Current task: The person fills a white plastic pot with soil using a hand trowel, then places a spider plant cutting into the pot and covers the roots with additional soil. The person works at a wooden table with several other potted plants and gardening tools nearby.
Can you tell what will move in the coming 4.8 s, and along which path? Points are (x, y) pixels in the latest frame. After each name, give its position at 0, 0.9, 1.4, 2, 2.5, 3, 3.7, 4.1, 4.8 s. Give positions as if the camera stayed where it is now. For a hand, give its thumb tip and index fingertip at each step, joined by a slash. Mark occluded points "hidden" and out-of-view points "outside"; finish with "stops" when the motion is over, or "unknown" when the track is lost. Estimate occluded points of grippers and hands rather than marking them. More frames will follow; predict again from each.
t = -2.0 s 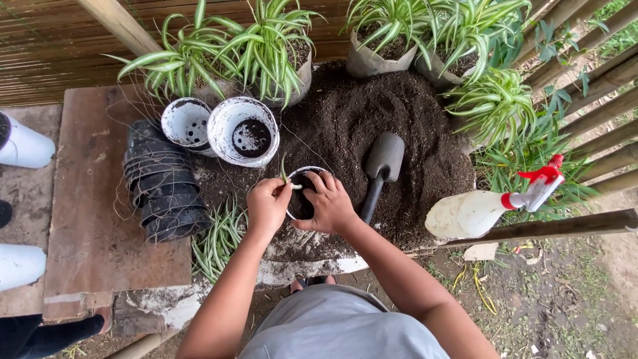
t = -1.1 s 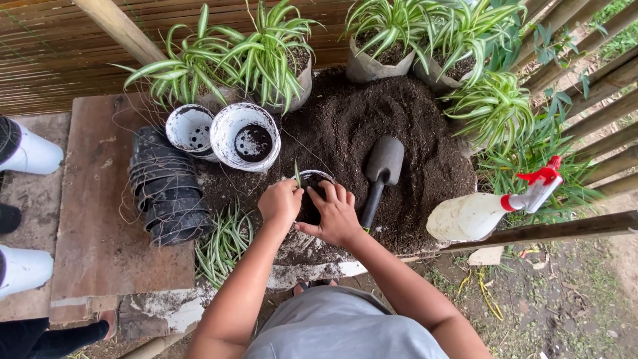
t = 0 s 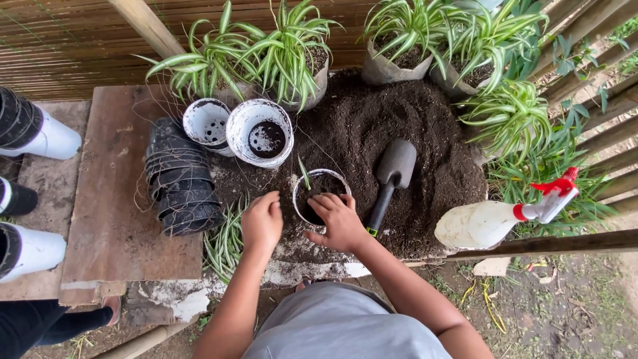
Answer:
small green spider plant cutting: hidden (266, 218) (284, 215) (300, 216) (303, 218) stops
thin pale spider plant cutting: hidden hidden hidden hidden hidden hidden (251, 222) (271, 203) (321, 184)
left hand: (275, 204)/(278, 194) (268, 227)/(263, 226) (298, 213)/(295, 208) (307, 214)/(306, 210) (308, 217)/(307, 213) (285, 222)/(287, 212) (256, 227)/(254, 226) (272, 206)/(267, 205) (324, 188)/(320, 187)
right hand: (305, 237)/(309, 203) (315, 236)/(320, 209) (314, 229)/(317, 212) (314, 233)/(319, 211) (314, 247)/(322, 210) (326, 243)/(329, 198) (341, 241)/(340, 210) (319, 234)/(329, 193) (318, 231)/(332, 203)

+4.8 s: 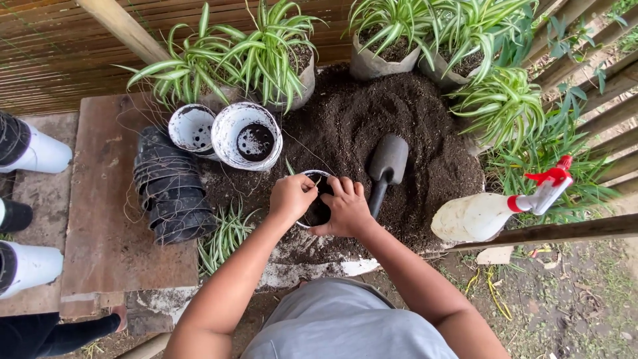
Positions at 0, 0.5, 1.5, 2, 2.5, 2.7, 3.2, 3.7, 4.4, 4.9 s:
black hand trowel with green accents: (385, 177) (385, 177) (385, 177) (385, 177) (385, 177) (385, 177) (385, 177) (385, 177) (386, 178) (418, 184)
short spider plant cutting with white root: hidden hidden hidden hidden (270, 221) (295, 215) (307, 212) (311, 211) stops
left hand: (316, 189)/(313, 188) (319, 189)/(317, 188) (258, 210)/(253, 198) (253, 239)/(246, 240) (273, 219)/(269, 214) (298, 215)/(295, 209) (313, 210)/(310, 208) (316, 211)/(315, 209) (317, 217)/(318, 206) (302, 230)/(298, 225)
right hand: (313, 232)/(326, 203) (320, 234)/(329, 197) (348, 227)/(349, 202) (342, 237)/(340, 220) (319, 236)/(323, 209) (321, 231)/(326, 209) (323, 233)/(328, 209) (326, 238)/(329, 203) (370, 200)/(393, 184) (407, 206)/(417, 198)

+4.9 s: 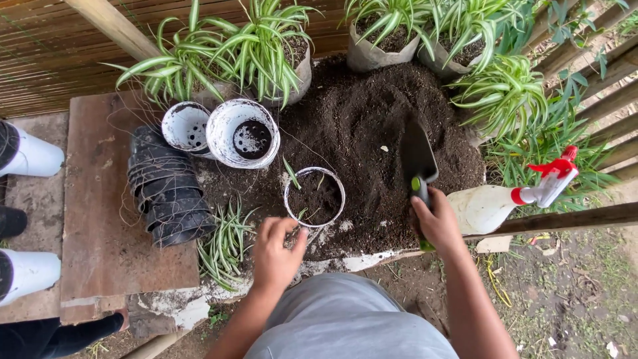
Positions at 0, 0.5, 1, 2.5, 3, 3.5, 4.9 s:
black hand trowel with green accents: (419, 179) (393, 218) (409, 217) (389, 229) (410, 202) (386, 208) (386, 185)
left hand: (302, 229)/(297, 225) (340, 257)/(333, 232) (340, 254)/(333, 229) (341, 254)/(335, 233) (334, 254)/(331, 235) (313, 251)/(308, 241) (303, 225)/(285, 211)
right hand: (408, 202)/(417, 193) (401, 229)/(396, 226) (427, 231)/(413, 225) (408, 239)/(406, 251) (422, 222)/(424, 206) (404, 237)/(399, 204) (412, 185)/(399, 174)

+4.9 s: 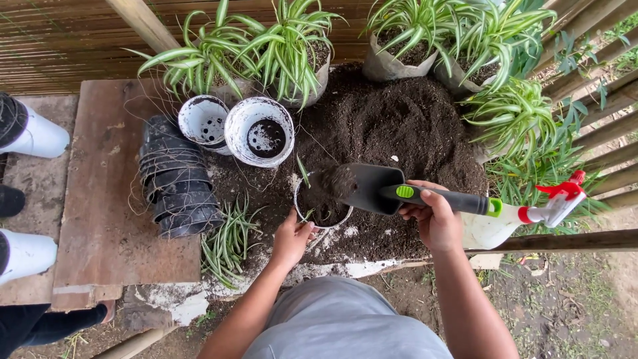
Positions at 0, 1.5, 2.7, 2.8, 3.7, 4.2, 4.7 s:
black hand trowel with green accents: (399, 191) (399, 187) (413, 192) (428, 199) (420, 215) (391, 193) (402, 213)
left hand: (310, 226)/(292, 210) (330, 223)/(311, 189) (330, 221)/(308, 191) (327, 222)/(303, 192) (332, 225)/(315, 189) (333, 224)/(312, 192) (333, 235)/(313, 208)
right hand: (423, 194)/(410, 182) (420, 187)/(409, 177) (424, 201)/(425, 184) (445, 206)/(442, 196) (444, 222)/(435, 210) (413, 192)/(407, 183) (417, 217)/(415, 206)

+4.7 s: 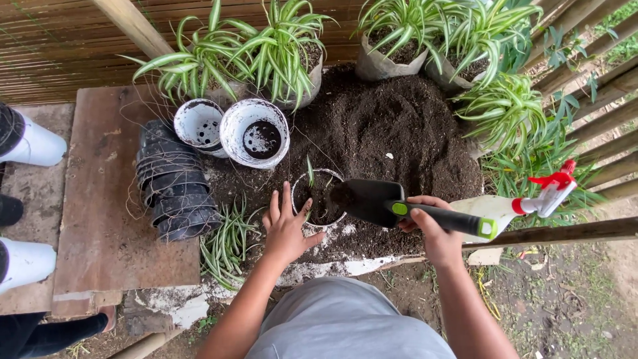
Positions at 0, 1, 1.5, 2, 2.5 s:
black hand trowel with green accents: (397, 207) (378, 215) (373, 216) (395, 183) (379, 184)
left hand: (330, 232)/(309, 207) (325, 241)/(305, 201) (330, 238)/(311, 195) (285, 214)/(287, 205) (311, 193)/(308, 182)
right hand: (412, 211)/(409, 200) (382, 228)/(381, 215) (380, 231)/(378, 221) (377, 191)/(392, 188) (504, 218)/(553, 238)

